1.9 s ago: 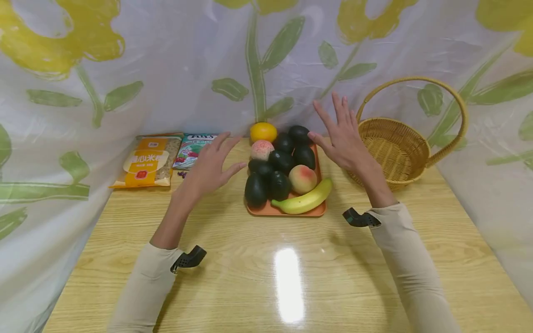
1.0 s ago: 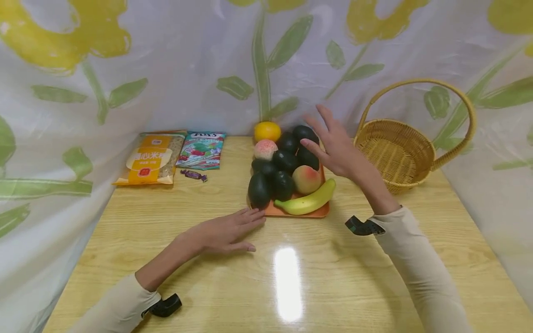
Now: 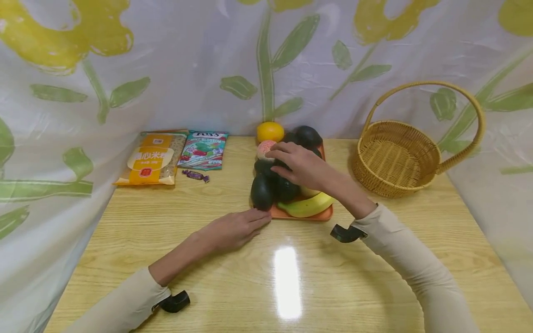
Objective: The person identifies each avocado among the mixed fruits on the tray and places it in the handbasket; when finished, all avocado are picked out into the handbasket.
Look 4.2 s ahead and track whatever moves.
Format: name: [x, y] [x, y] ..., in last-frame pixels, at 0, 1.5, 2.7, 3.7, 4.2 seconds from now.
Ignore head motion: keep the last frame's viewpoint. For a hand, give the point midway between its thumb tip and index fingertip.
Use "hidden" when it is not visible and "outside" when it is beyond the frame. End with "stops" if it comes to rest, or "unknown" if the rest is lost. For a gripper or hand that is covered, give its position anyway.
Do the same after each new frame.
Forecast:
dark green avocado: [262, 192] [261, 194] [285, 168] [368, 137] [381, 129]
right hand: [263, 165] [253, 203] [273, 174] [355, 141] [365, 133]

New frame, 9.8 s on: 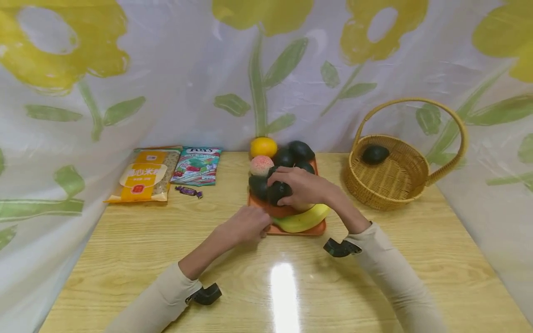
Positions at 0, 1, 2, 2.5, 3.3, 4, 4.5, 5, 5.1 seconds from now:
dark green avocado: [279, 192] [325, 137] [392, 140] [398, 160] [393, 157] stops
right hand: [268, 195] [317, 139] [383, 135] [391, 153] [389, 154] [375, 134] [326, 130] [269, 157] [261, 163]

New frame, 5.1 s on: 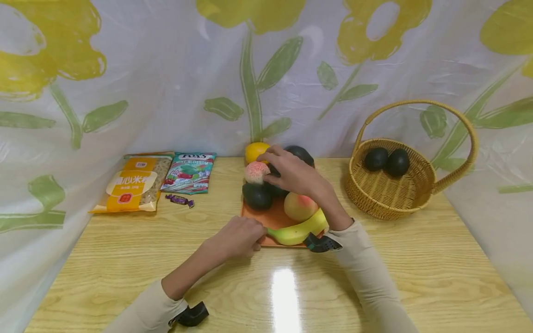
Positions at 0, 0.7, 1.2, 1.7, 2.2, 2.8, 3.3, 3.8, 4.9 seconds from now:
dark green avocado: [257, 196] [257, 196] [253, 198] [252, 199] [249, 199] [249, 199] [257, 196] [269, 185] [363, 143]
right hand: [255, 170] [238, 195] [240, 200] [240, 199] [240, 202] [239, 202] [248, 199] [260, 188] [348, 142]

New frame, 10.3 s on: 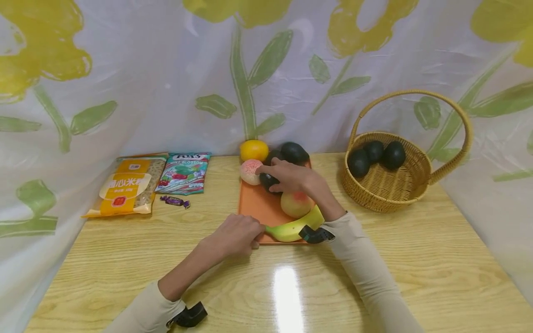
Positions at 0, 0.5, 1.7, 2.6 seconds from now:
dark green avocado: [272, 181] [271, 180] [287, 160] [362, 133]
right hand: [258, 183] [258, 185] [273, 159] [350, 129]

